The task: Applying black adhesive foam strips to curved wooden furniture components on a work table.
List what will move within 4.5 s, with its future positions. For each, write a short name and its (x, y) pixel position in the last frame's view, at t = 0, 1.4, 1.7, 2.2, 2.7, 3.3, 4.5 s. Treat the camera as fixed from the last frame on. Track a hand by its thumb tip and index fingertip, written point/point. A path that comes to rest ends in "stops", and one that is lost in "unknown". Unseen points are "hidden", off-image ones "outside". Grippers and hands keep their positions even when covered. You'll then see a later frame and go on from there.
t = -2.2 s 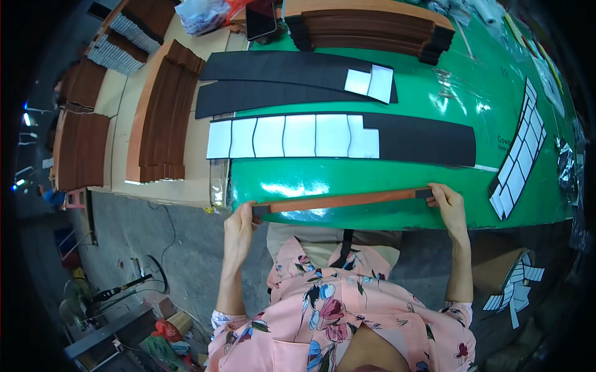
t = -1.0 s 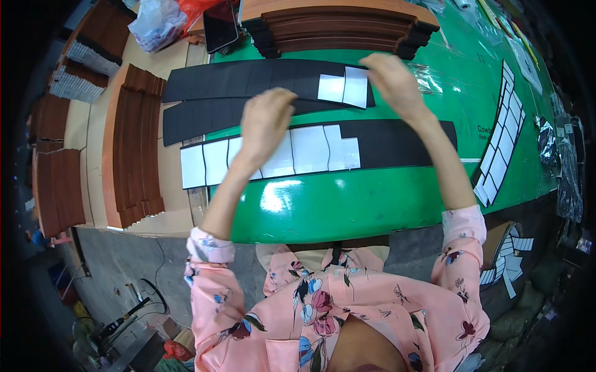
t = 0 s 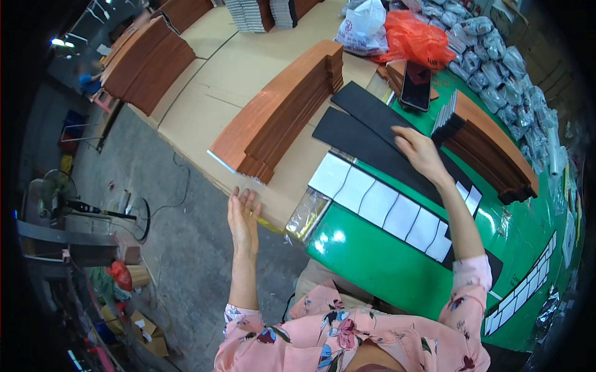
curved wooden piece: (270, 98) (270, 98) (262, 111) (297, 103) (417, 280) (418, 278) (429, 278)
left hand: (236, 196)/(240, 187) (226, 188)/(236, 179) (212, 190)/(199, 180) (214, 189)/(202, 170) (351, 263)/(364, 259) (373, 265)/(378, 252) (392, 264)/(400, 244)
right hand: (400, 139)/(398, 129) (337, 65)/(332, 73) (339, 61)/(339, 61) (382, 61)/(383, 59) (470, 292)/(465, 291) (459, 190)/(463, 184) (480, 286)/(478, 276)

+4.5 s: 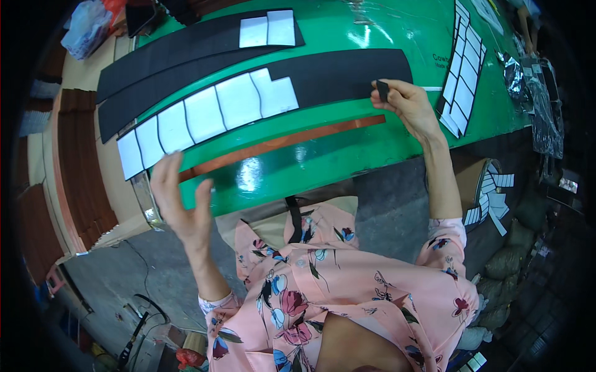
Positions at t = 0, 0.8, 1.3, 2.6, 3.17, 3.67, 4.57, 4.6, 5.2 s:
curved wooden piece: (279, 142) (282, 143) (277, 144) (276, 143) (270, 148) (273, 146) (301, 147) (301, 147) (314, 135)
small black foam pad: (383, 90) (364, 122) (360, 122) (362, 122) (365, 121) (364, 122) (359, 122) (358, 122) (352, 121)
small black foam pad: hidden hidden hidden hidden hidden (270, 74) (277, 71) (278, 70) (220, 168)
left hand: (215, 173)/(191, 151) (354, 132)/(350, 122) (355, 132)/(348, 120) (355, 131)/(353, 117) (348, 135)/(362, 119) (350, 141)/(366, 125) (219, 188)/(203, 177) (219, 187)/(203, 176) (221, 179)/(205, 166)
right hand: (384, 91)/(372, 83) (372, 128)/(371, 114) (369, 128)/(368, 114) (374, 127)/(372, 113) (375, 128)/(373, 114) (382, 128)/(376, 113) (293, 78)/(287, 75) (294, 76)/(288, 74) (234, 167)/(225, 156)

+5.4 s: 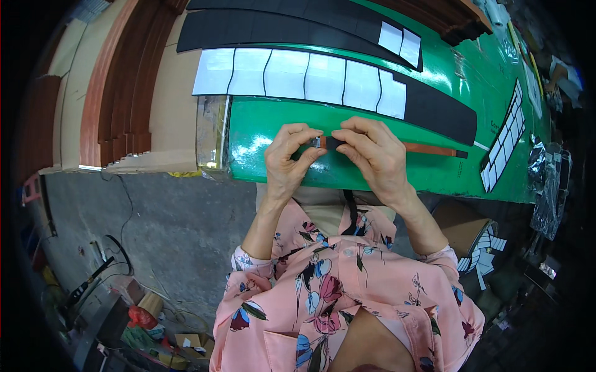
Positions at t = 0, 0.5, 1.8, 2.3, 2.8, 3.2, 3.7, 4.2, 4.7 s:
curved wooden piece: (400, 146) (404, 147) (381, 135) (373, 124) (370, 124) (357, 118) (357, 118) (373, 127) (385, 129)
curved wooden piece: (97, 74) (97, 74) (97, 74) (97, 74) (97, 60) (301, 96) (390, 168) (396, 169) (396, 170)
small black foam pad: (334, 143) (328, 144) (333, 121) hidden hidden hidden hidden hidden hidden
left hand: (324, 151)/(318, 132) (328, 152)/(320, 133) (318, 132)/(323, 116) (236, 117)/(227, 94) (94, 138)/(74, 127) (201, 195)/(177, 147) (321, 179)/(322, 157) (305, 177)/(301, 160) (311, 146)/(300, 120)
right hand: (340, 152)/(340, 135) (339, 150)/(338, 136) (452, 137)/(463, 124) (444, 138)/(451, 127) (444, 126)/(450, 112) (456, 136)/(451, 113) (446, 174)/(449, 165) (463, 130)/(463, 120) (390, 30)/(390, 26)

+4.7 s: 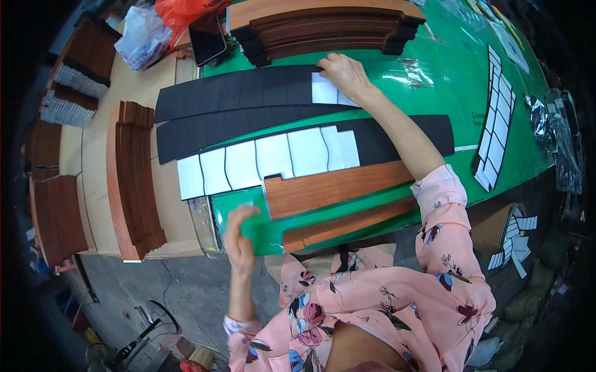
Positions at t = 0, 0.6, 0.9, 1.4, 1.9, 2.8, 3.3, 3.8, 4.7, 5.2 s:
curved wooden piece: (356, 221) (356, 221) (356, 221) (356, 221) (360, 211) (335, 221) (334, 221) (339, 221) stops
small black foam pad: hidden (319, 60) (375, 62) (380, 179) (443, 184) (407, 206) (410, 205) stops
left hand: (268, 229)/(257, 209) (289, 123)/(282, 105) (275, 116)/(271, 99) (284, 253)/(283, 244) (378, 230)/(392, 216) (400, 215)/(398, 205) (400, 215)/(397, 206) (398, 213)/(402, 202) (403, 214)/(409, 203) (404, 214)/(409, 203)
right hand: (325, 74)/(323, 68) (330, 59)/(332, 59) (379, 59)/(365, 61) (382, 186)/(372, 176) (445, 190)/(440, 181) (414, 212)/(415, 202) unknown

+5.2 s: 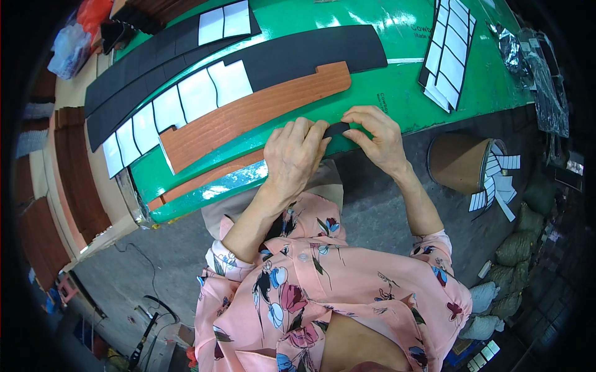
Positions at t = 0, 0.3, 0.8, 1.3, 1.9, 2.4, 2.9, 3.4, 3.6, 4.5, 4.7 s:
curved wooden piece: (247, 161) (245, 160) (245, 159) (244, 158) (244, 161) (231, 166) (244, 158) (249, 155) (253, 154) (248, 158) (248, 159)
small black foam pad: (336, 128) (335, 129) (335, 127) (336, 126) (337, 128) (342, 128) (359, 122) (375, 117) (372, 109) stops
small black foam pad: hidden hidden hidden hidden (230, 59) (233, 57) (235, 57) (214, 103) (190, 180) (183, 193) (183, 192)
left hand: (325, 142)/(325, 126) (324, 142)/(324, 125) (324, 141)/(322, 124) (323, 139)/(326, 123) (324, 147)/(337, 127) (159, 199)/(145, 198) (200, 190)/(177, 177) (198, 186)/(185, 173) (204, 187)/(191, 175) stops
right hand: (347, 132)/(348, 118) (348, 131)/(350, 121) (348, 130)/(351, 119) (347, 130)/(348, 119) (355, 132)/(349, 119) (252, 62)/(248, 57) (249, 58)/(247, 58) (227, 99)/(222, 96) (208, 178)/(200, 164) (208, 190)/(194, 179) (207, 190)/(194, 180)

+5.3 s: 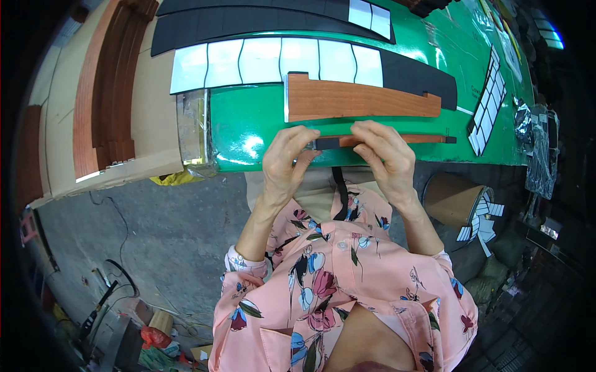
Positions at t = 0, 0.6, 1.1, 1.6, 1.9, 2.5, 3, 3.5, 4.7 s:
curved wooden piece: (386, 139) (393, 135) (377, 119) (354, 100) (355, 102) (395, 102) (395, 102) (376, 104) (356, 119)
curved wooden piece: (86, 88) (86, 88) (86, 88) (86, 88) (92, 73) (307, 80) (364, 140) (369, 143) (362, 144)
small black foam pad: (451, 139) (451, 137) (442, 128) hidden hidden hidden hidden hidden hidden
small black foam pad: (327, 143) (323, 139) (309, 93) hidden hidden hidden hidden hidden hidden
left hand: (316, 151)/(316, 135) (308, 148)/(311, 131) (304, 103)/(294, 92) (206, 92)/(185, 70) (98, 116)/(73, 113) (232, 163)/(223, 125) (332, 154)/(332, 125) (305, 148)/(300, 126) (323, 37)/(325, 27)
right hand: (354, 150)/(355, 130) (388, 137)/(385, 122) (439, 127)/(444, 113) (445, 105)/(447, 95) (443, 102)/(442, 92) (412, 148)/(416, 139) (381, 153)/(386, 136) (374, 107)/(373, 87) (346, 27)/(339, 16)

